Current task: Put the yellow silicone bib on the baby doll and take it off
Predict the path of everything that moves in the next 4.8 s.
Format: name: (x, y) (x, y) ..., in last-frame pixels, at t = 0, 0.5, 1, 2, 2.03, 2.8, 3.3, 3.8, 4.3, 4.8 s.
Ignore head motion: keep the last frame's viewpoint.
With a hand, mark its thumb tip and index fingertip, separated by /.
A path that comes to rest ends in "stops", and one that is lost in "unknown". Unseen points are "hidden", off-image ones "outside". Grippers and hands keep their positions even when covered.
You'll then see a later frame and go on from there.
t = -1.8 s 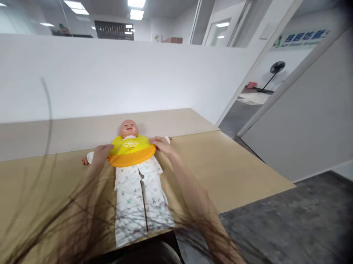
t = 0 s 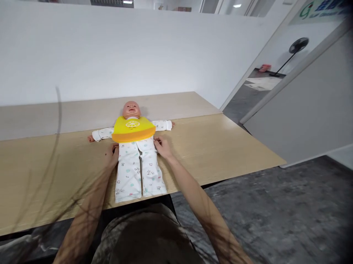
left hand: (119, 148)/(120, 147) (119, 158)/(118, 152) (128, 155)/(130, 154) (134, 214)/(142, 211) (134, 216)/(142, 211) (139, 207)/(140, 194) (139, 201)/(139, 191) (139, 203)/(140, 192) (138, 202)/(141, 192) (137, 204)/(143, 195)
right hand: (155, 142)/(153, 141) (156, 149)/(153, 146) (148, 150)/(143, 148) (161, 193)/(155, 192) (162, 199)/(155, 197) (152, 212)/(148, 193) (149, 204)/(142, 188) (148, 201)/(141, 194) (148, 203)/(138, 187) (147, 205)/(137, 187)

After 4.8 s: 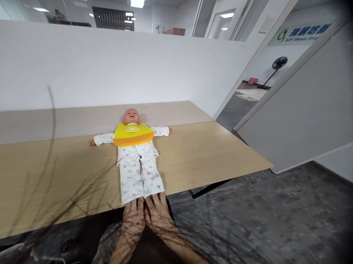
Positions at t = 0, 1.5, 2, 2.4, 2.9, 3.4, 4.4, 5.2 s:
left hand: (136, 207)/(142, 198) (139, 212)/(146, 201) (144, 219)/(151, 208) (143, 235)/(157, 226) (106, 156)/(108, 154) (115, 144)/(115, 146) (106, 138)/(109, 136) (108, 136)/(109, 137)

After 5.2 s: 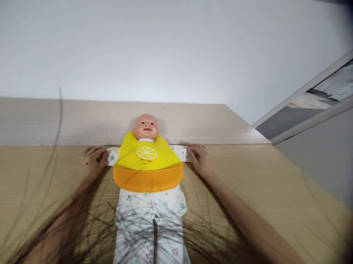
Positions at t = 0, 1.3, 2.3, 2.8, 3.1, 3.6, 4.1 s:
yellow silicone bib with orange pocket: (147, 163) (147, 163) (147, 163) (147, 163) (147, 163) (145, 169) outside
left hand: (106, 152)/(108, 152) (96, 150)/(97, 151) (88, 153)/(90, 150) (99, 144)/(102, 140) (130, 131)/(132, 134) (133, 132)/(133, 132) (119, 236)/(122, 201)
right hand: (189, 150)/(186, 151) (199, 149)/(196, 148) (194, 149)/(195, 148) (194, 147)/(193, 143) (164, 133)/(164, 132) (160, 134)/(155, 134) unknown

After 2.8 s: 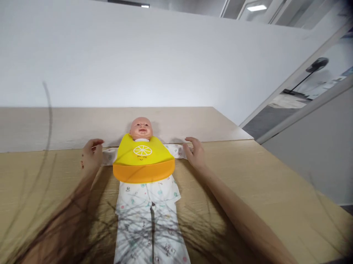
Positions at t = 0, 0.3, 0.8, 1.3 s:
yellow silicone bib with orange pocket: (143, 158) (143, 158) (143, 164) outside
baby doll in white pajamas: (146, 184) (146, 184) (146, 189) outside
left hand: (100, 145)/(103, 141) (128, 132)/(129, 135) (130, 133)/(131, 133) (122, 214)/(123, 190)
right hand: (185, 143)/(184, 140) (158, 133)/(158, 132) (155, 134)/(150, 134) unknown

